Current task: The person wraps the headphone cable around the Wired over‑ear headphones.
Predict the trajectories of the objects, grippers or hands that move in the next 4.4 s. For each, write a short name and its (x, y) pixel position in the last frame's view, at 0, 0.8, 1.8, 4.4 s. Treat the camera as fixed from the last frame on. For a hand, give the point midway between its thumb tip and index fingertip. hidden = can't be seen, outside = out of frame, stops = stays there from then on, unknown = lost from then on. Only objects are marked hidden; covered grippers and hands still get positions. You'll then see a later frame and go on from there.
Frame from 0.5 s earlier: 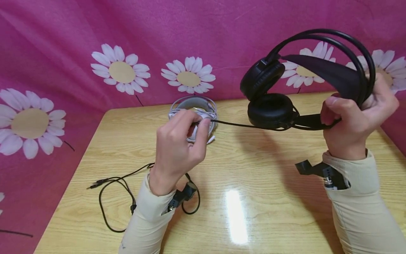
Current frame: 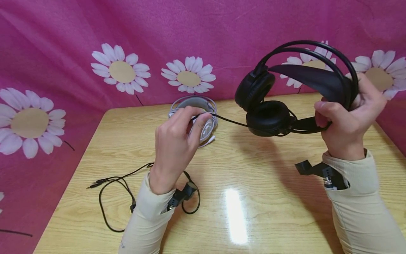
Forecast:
black over-ear headphones: (295, 92) (277, 111) (273, 128) (269, 162)
black headphone cable: (195, 118) (196, 121) (198, 122) (206, 142)
left hand: (209, 116) (212, 120) (214, 122) (217, 146)
right hand: (324, 97) (304, 107) (309, 117) (335, 131)

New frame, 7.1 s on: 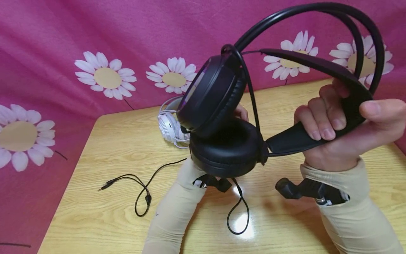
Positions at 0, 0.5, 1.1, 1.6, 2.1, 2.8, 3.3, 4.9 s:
black over-ear headphones: (266, 99) (281, 81) (298, 67) (300, 58) (300, 58) (304, 57) (310, 55) hidden
black headphone cable: (236, 183) (243, 169) (248, 158) (256, 168) (258, 171) (265, 143) (266, 140) (234, 132)
right hand: (350, 107) (365, 95) (391, 88) (389, 90) (378, 93) (378, 92) (381, 95) unknown

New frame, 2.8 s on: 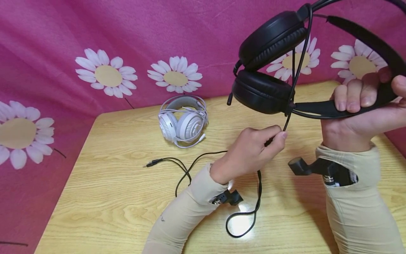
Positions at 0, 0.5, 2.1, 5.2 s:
black headphone cable: (268, 143) (269, 141) (236, 132) (227, 130)
left hand: (277, 142) (279, 140) (246, 135) (234, 130)

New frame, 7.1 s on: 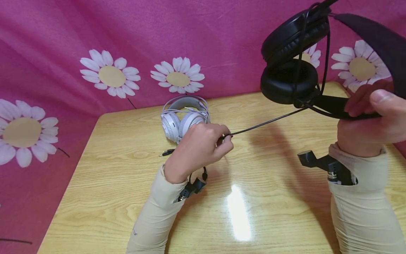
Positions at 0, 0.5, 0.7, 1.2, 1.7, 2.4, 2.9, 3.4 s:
black over-ear headphones: (327, 58) (331, 56) (334, 55) (337, 55) (351, 51) (343, 55) (341, 56) (341, 59)
black headphone cable: (225, 137) (231, 139) (232, 141) (227, 148) (210, 145) (189, 132) (182, 129) (160, 114)
left hand: (229, 139) (235, 144) (235, 147) (227, 151) (218, 149) (192, 135) (178, 123) (158, 113)
right hand: (365, 106) (375, 107) (374, 106) (378, 106) (385, 100) (387, 78) (393, 82) (379, 80)

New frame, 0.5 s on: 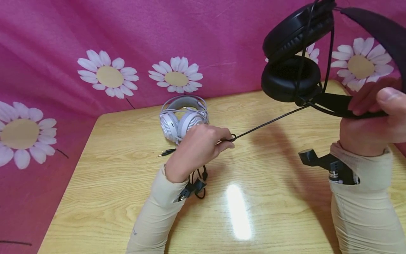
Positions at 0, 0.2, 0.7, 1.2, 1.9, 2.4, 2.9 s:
black over-ear headphones: (329, 55) (331, 53) (334, 53) (348, 49) (341, 53) (339, 55) (338, 58)
black headphone cable: (230, 139) (230, 141) (225, 148) (208, 145) (187, 132) (180, 129) (157, 115)
left hand: (234, 143) (234, 147) (226, 151) (216, 149) (190, 135) (176, 123) (156, 113)
right hand: (372, 106) (372, 105) (376, 104) (383, 98) (385, 77) (391, 80) (377, 78)

